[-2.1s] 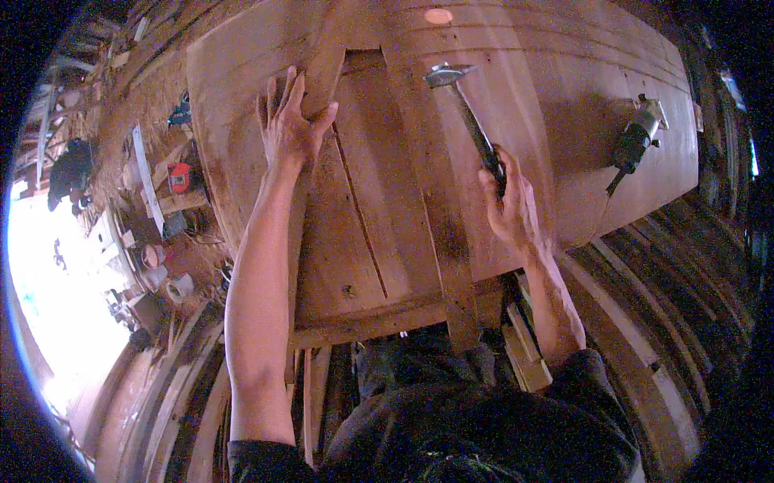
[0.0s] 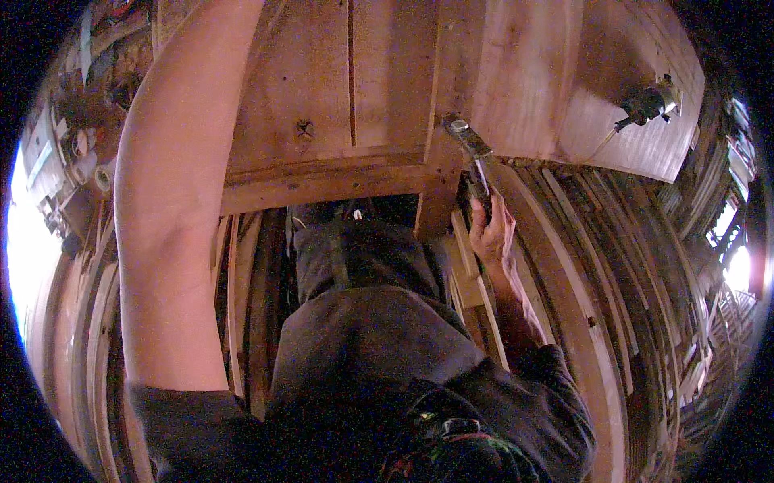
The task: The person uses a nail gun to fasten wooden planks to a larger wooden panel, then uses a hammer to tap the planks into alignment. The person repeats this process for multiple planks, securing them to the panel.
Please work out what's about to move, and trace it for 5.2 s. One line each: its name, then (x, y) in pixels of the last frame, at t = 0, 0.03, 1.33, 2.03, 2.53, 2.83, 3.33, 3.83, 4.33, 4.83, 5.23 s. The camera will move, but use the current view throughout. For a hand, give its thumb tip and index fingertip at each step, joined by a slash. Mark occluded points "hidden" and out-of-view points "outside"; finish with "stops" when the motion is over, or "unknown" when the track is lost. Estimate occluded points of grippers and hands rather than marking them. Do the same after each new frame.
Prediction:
hammer with dark metal handle: (476, 171) (478, 172) outside outside outside hidden hidden hidden outside stops
teal corded trim router: (648, 104) (648, 104) (648, 104) (648, 104) (648, 104) (648, 104) (648, 104) (648, 104) (648, 104) (630, 93) (634, 95)
triangular wooden template frame: hidden hidden (433, 7) (454, 21) (455, 47) (435, 22) stops
right hand: (473, 207)/(485, 194) (473, 208)/(485, 194) (389, 68)/(413, 27) outside outside outside outside outside outside (647, 117)/(647, 68) (652, 119)/(638, 65)

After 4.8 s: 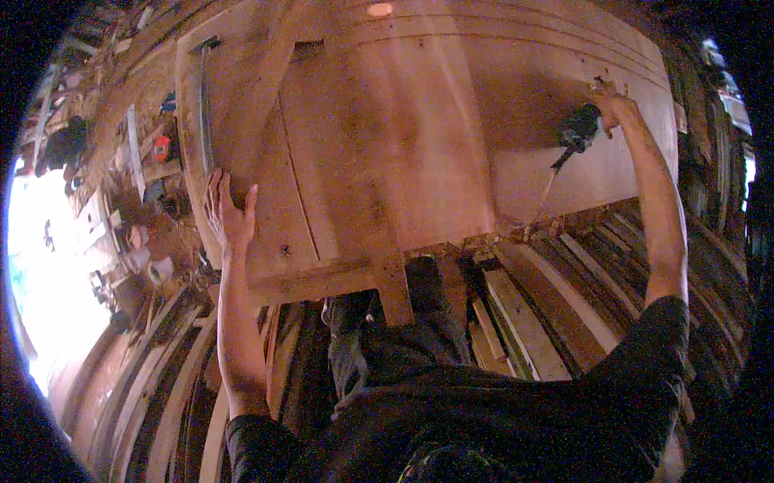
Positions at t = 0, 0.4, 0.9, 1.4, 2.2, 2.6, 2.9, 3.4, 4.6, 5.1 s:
teal corded trim router: (583, 126) (590, 125) (573, 170) (558, 289) (458, 368) (458, 372) (458, 368) (460, 362) (460, 349) (498, 318)
left hand: (255, 184)/(228, 170) (260, 184)/(233, 169) (256, 173)/(230, 161) (488, 288)/(511, 266) (426, 410)/(472, 389) (432, 399)/(471, 388) (426, 389)/(465, 391) (436, 382)/(454, 353) (412, 375)/(427, 340) (327, 284)/(332, 290)
right hand: (611, 139)/(590, 88) (617, 137)/(585, 91) (596, 188)/(599, 146) (572, 290)/(596, 265) (471, 350)/(490, 288) (465, 332)/(460, 285) (480, 312)/(462, 289) (461, 333)/(480, 313) (466, 331)/(485, 314) (449, 289)/(485, 259)

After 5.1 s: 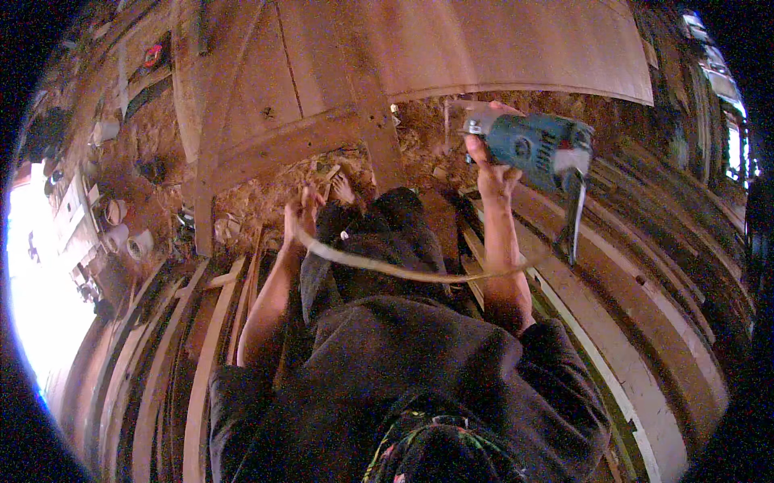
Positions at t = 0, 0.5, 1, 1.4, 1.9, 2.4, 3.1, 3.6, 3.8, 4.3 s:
teal corded trim router: (527, 145) hidden hidden hidden hidden hidden hidden (435, 63) (437, 52) (434, 28)
left hand: (313, 191)/(318, 202) (326, 47)/(329, 31) (325, 65)/(326, 32) (327, 67)/(327, 33) (327, 69)/(328, 33) (331, 72)/(334, 33) (325, 76)/(330, 38) (335, 78)/(330, 42) (337, 86)/(331, 45) (342, 103)/(338, 55)

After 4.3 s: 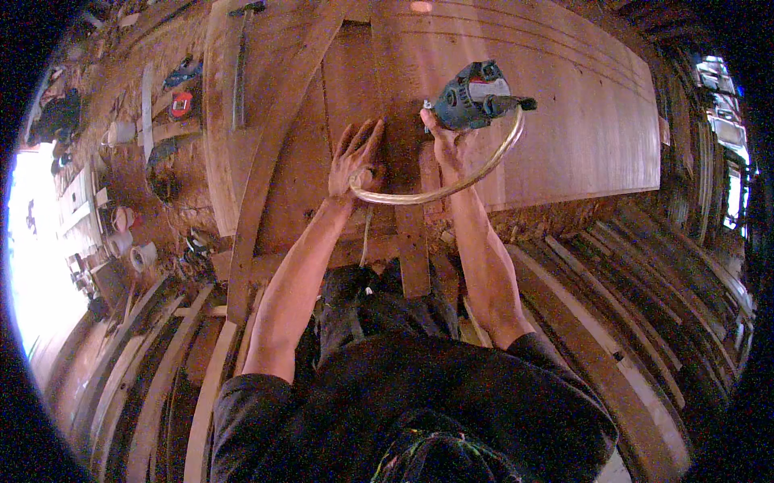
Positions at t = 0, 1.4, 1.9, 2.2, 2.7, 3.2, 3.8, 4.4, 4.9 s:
teal corded trim router: (469, 100) (469, 51) (468, 34) (468, 31) (468, 27) (464, 25) (524, 90) (516, 254) (503, 252)
left hand: (379, 164)/(381, 118) (390, 192)/(384, 151) (396, 199)/(386, 153) (400, 202)/(389, 154) (401, 199)/(390, 153) (398, 198)/(387, 151) (396, 192)/(390, 148) (399, 179)/(398, 137) (405, 185)/(405, 141)
right hand: (427, 115)/(448, 101) (424, 66)/(449, 54) (415, 49)/(437, 37) (417, 45)/(438, 34) (420, 41)/(426, 29) (419, 38)/(437, 28) (467, 85)/(475, 76) (470, 246)/(488, 228) (457, 252)/(482, 226)

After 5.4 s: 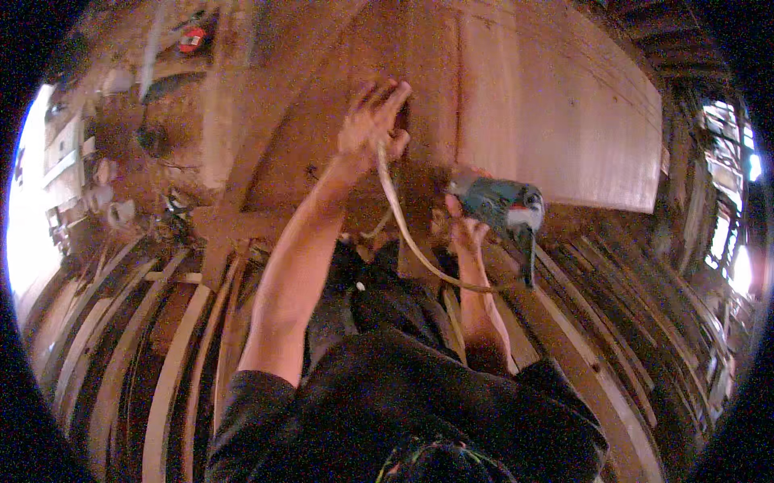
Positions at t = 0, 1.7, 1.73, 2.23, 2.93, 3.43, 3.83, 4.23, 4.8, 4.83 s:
teal corded trim router: (496, 203) (493, 12) (491, 14) outside (506, 3) (581, 169) (531, 303) (560, 343) (631, 280) (591, 259)
left hand: (395, 131)/(401, 84) (411, 168)/(401, 116) (413, 171)/(402, 118) (425, 166)/(413, 112) (423, 170)/(412, 116) (424, 189)/(426, 136) (475, 317)/(539, 300) (508, 304)/(544, 299) (583, 267)/(605, 258) (589, 262)/(612, 255)
right hand: (444, 203)/(464, 193) (463, 22)/(473, 12) (461, 23)/(472, 12) (464, 7)/(476, 2) (469, 12)/(470, 6) (529, 144)/(545, 127) (524, 292)/(541, 273) (504, 282)/(540, 267) (550, 252)/(563, 223) (553, 251)/(567, 222)

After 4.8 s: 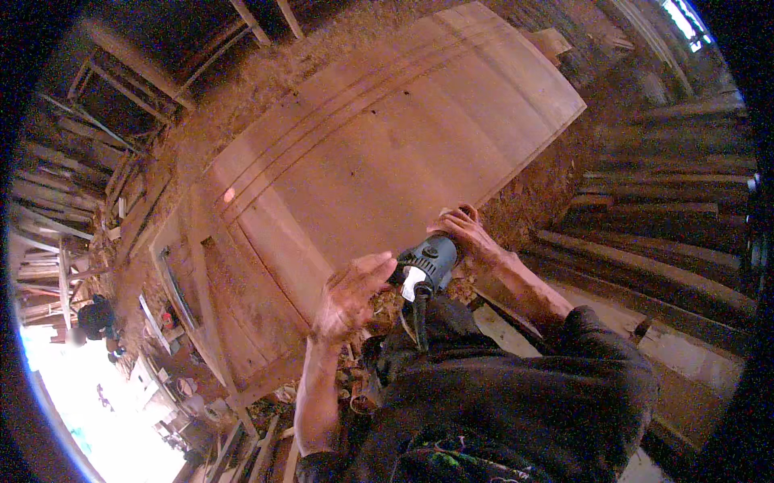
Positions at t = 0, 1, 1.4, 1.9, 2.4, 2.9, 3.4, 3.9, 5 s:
hammer with dark metal handle: (175, 287) (175, 287) (175, 287) (175, 287) (175, 287) (175, 287) (175, 287) (175, 287) (205, 245)
teal corded trim router: (428, 263) (484, 126) (500, 115) (489, 113) (487, 97) stops
triangular wooden template frame: (250, 286) (250, 286) (250, 286) (250, 286) (250, 286) (311, 228) (313, 227) (297, 237) (292, 233)
left hand: (379, 291)/(392, 267) (464, 256)/(457, 240) (378, 296)/(371, 288) (326, 334)/(320, 329) (258, 351)/(235, 366) (281, 343)/(265, 350) (282, 344)/(269, 351) (285, 326)/(261, 336) (316, 334)/(286, 326)
right hand: (446, 261)/(433, 228) (513, 126)/(489, 107) (522, 111)/(494, 93) (510, 98)/(483, 89) (405, 215)/(405, 214) (377, 282)/(389, 288) (394, 276)/(395, 270) (289, 291)/(286, 275) (218, 265)/(218, 243)

